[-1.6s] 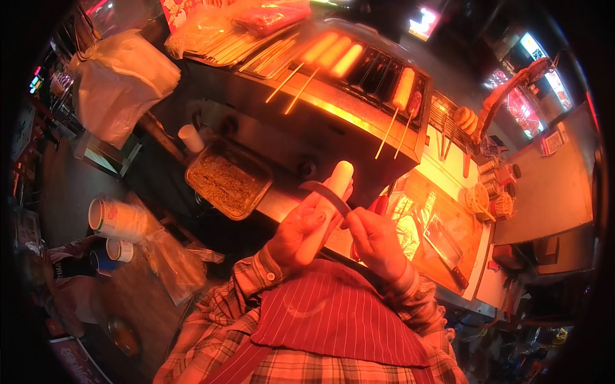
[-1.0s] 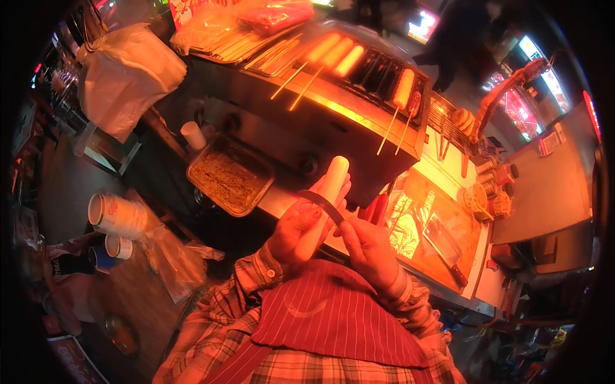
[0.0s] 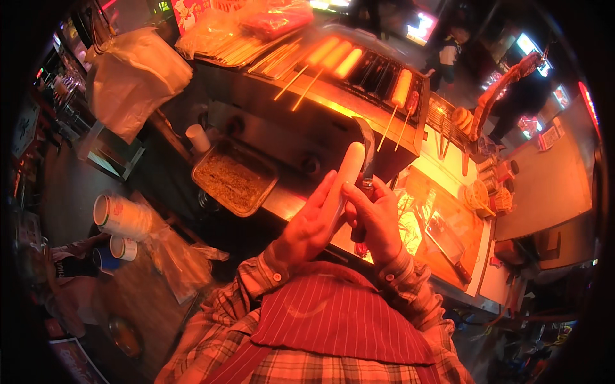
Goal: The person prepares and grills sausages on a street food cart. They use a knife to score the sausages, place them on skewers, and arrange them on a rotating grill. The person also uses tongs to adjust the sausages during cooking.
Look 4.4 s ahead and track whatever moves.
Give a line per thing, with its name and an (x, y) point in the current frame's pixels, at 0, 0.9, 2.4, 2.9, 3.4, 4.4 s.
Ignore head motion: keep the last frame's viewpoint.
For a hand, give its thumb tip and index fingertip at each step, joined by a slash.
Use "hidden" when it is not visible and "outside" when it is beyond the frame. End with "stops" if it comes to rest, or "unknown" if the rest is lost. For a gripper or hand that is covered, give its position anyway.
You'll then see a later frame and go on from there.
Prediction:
curved knife: (369, 158) (332, 208) (377, 203) (373, 206) (364, 205) (371, 213)
pale sausage: (341, 187) (338, 186) (355, 77) (358, 71) (367, 64) (363, 70)
left hand: (325, 220)/(339, 168) (323, 226)/(340, 169) (350, 101)/(357, 70) (352, 81)/(358, 51) (363, 84)/(369, 43) (268, 4)/(269, 1)
right hand: (345, 185)/(347, 188) (342, 229)/(340, 229) (379, 221)/(368, 230) (375, 224)/(365, 233) (368, 222)/(358, 230) (373, 230)/(362, 238)

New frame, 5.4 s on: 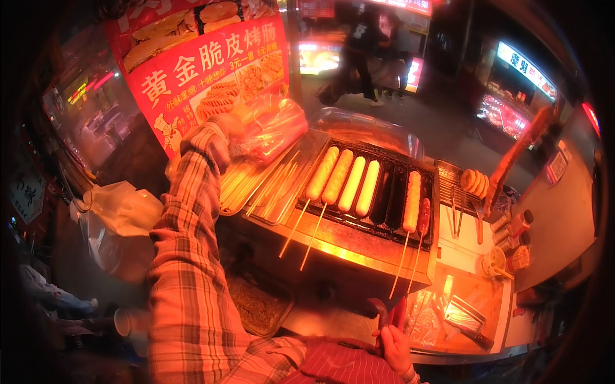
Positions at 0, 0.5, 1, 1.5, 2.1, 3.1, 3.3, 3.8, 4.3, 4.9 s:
curved knife: (381, 313) (381, 313) (381, 312) (380, 312) (410, 319) (369, 368) (370, 369) (366, 374) (368, 349) (399, 361)
pale sausage: hidden hidden hidden (244, 106) (299, 253) (385, 368) (387, 368) (387, 373) (381, 364) (378, 355)
red sausage wrapper: hidden hidden hidden (244, 106) (299, 253) (385, 368) (387, 368) (387, 373) (381, 364) (378, 355)
left hand: (245, 131)/(244, 122) (248, 134)/(244, 122) (254, 129)/(248, 115) (238, 82)/(233, 82) (278, 198)/(309, 187) (401, 376)/(391, 369) (404, 376)/(394, 369) (399, 377)/(393, 372) (392, 369)/(389, 362) (368, 330)/(381, 340)
right hand: (385, 328)/(375, 336) (384, 329)/(375, 337) (384, 329)/(374, 335) (382, 328)/(374, 334) (399, 338)/(396, 336) (388, 358)/(388, 346) (387, 359)/(388, 347) (390, 359)/(389, 355) (384, 349)/(390, 325) (377, 366)/(381, 345)

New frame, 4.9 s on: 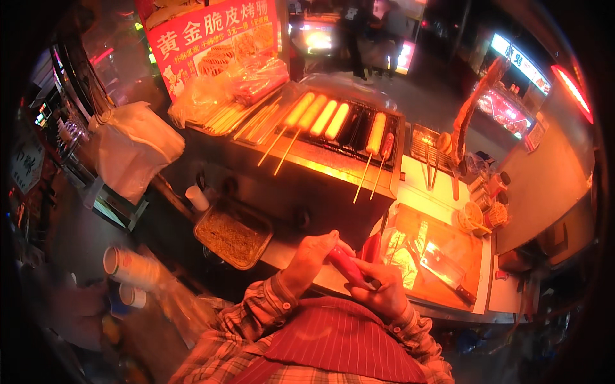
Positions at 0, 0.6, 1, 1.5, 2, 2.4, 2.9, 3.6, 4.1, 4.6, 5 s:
curved knife: (370, 280) (353, 257) (383, 256) (385, 242) (378, 238) (381, 249) (381, 254) (422, 271) (389, 244) (384, 234) (358, 228)
pale sausage: (348, 268) (346, 252) (350, 259) (355, 260) (349, 252) (347, 254) (345, 254) (269, 234) (314, 248) (333, 261) (336, 273)
red sausage wrapper: (348, 268) (346, 252) (350, 260) (354, 262) (352, 263) (358, 269) (348, 293) (377, 292) (366, 262) (361, 282) (361, 282)
left hand: (334, 233)/(349, 251) (322, 217)/(344, 232) (323, 215)/(336, 235) (330, 217)/(335, 235) (342, 242)/(345, 257) (374, 306)/(365, 305) (332, 246)/(335, 236) (262, 219)/(268, 219) (310, 249)/(320, 225) (337, 266)/(345, 230) (340, 283)/(353, 239)
right hand: (349, 285)/(351, 258) (347, 264)/(351, 245) (346, 273)/(345, 265) (358, 268)/(345, 266) (352, 266)/(347, 262) (353, 267)/(349, 256) (342, 285)/(347, 264) (385, 291)/(380, 292) (376, 261)/(380, 266) (384, 256)/(377, 256) (364, 251)/(365, 257)

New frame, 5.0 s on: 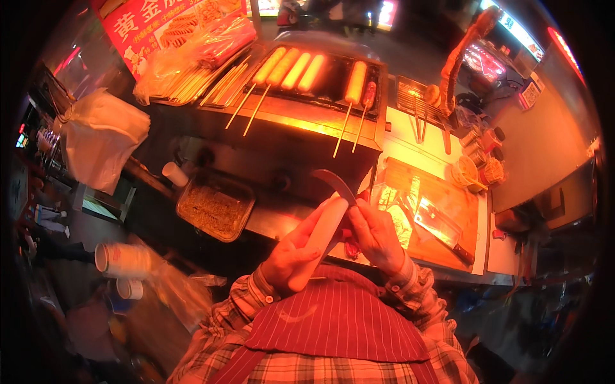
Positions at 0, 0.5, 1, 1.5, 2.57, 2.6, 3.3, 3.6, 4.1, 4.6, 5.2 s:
curved knife: (340, 187) (333, 198) (332, 203) (314, 224) (347, 191) (350, 186) (319, 216) (310, 222) (309, 223) (313, 226) (343, 203)
pale sausage: (319, 240) (312, 240) (312, 243) (307, 244) (317, 236) (319, 233) (313, 210) (314, 208) (310, 204) (305, 206) (304, 213)
left hand: (323, 252)/(336, 200) (315, 249)/(334, 200) (315, 251)/(328, 207) (307, 253)/(324, 208) (317, 255)/(323, 196) (317, 255)/(320, 195) (296, 263)/(318, 195) (298, 257)/(312, 193) (297, 250)/(309, 192) (296, 250)/(307, 190) (303, 259)/(305, 192)
right hand: (349, 212)/(351, 219) (347, 220)/(344, 224) (344, 226)/(340, 228) (328, 242)/(327, 246) (327, 219)/(329, 220) (328, 216)/(330, 217) (333, 238)/(331, 244) (325, 241)/(328, 250) (324, 240)/(328, 249) (327, 244)/(331, 253) (335, 237)/(329, 233)

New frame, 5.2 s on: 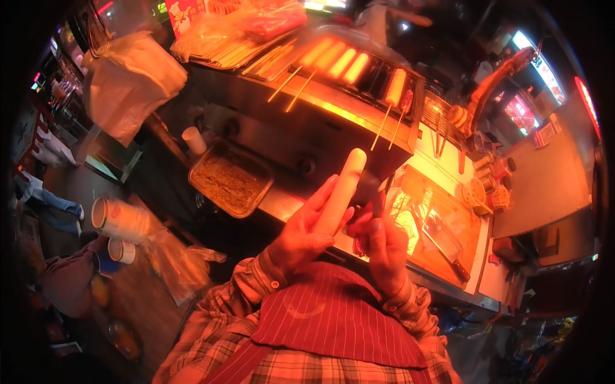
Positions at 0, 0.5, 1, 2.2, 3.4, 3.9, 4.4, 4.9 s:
curved knife: (375, 195) (367, 190) (370, 162) (359, 181) (342, 192) (337, 200) (375, 164) (374, 144)
pale sausage: (340, 196) (342, 208) (341, 219) (340, 211) (338, 202) (335, 198) (338, 195) (345, 185)
left hand: (334, 241)/(342, 177) (345, 217)/(348, 176) (348, 228)/(359, 184) (346, 220)/(353, 180) (343, 209)/(353, 176) (341, 206)/(350, 169) (342, 212)/(350, 166) (336, 227)/(348, 169)
right hand: (362, 226)/(355, 222) (345, 214)/(345, 205) (377, 182)/(368, 198) (370, 202)/(369, 215) (354, 210)/(353, 222) (349, 220)/(348, 225) (365, 194)/(357, 199) (362, 169)/(360, 173)

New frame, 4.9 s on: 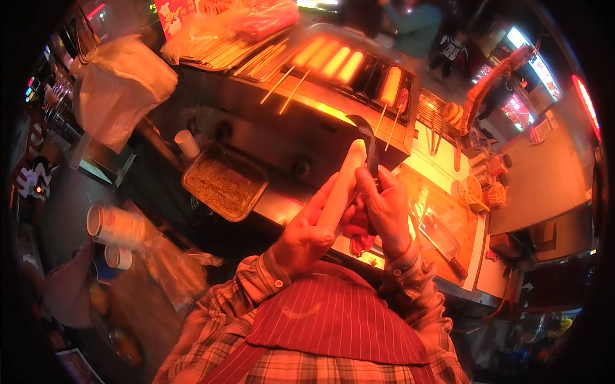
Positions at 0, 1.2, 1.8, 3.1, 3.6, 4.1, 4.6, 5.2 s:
curved knife: (370, 146) (324, 213) (373, 207) (386, 212) (371, 207) (365, 206) (362, 205) (358, 206)
pale sausage: (341, 189) (329, 182) (351, 89) (362, 77) stops
left hand: (333, 234)/(343, 172) (318, 222)/(328, 172) (352, 116)/(355, 80) outside (240, 18)/(240, 17) (233, 22)/(233, 21) (229, 24)/(228, 23) (224, 26)/(224, 24)
right hand: (358, 172)/(356, 175) (337, 232)/(339, 243) (377, 226)/(363, 239) (387, 226)/(373, 237) (374, 220)/(361, 232) (367, 219)/(356, 230) (364, 219)/(354, 229) (359, 218)/(350, 230)

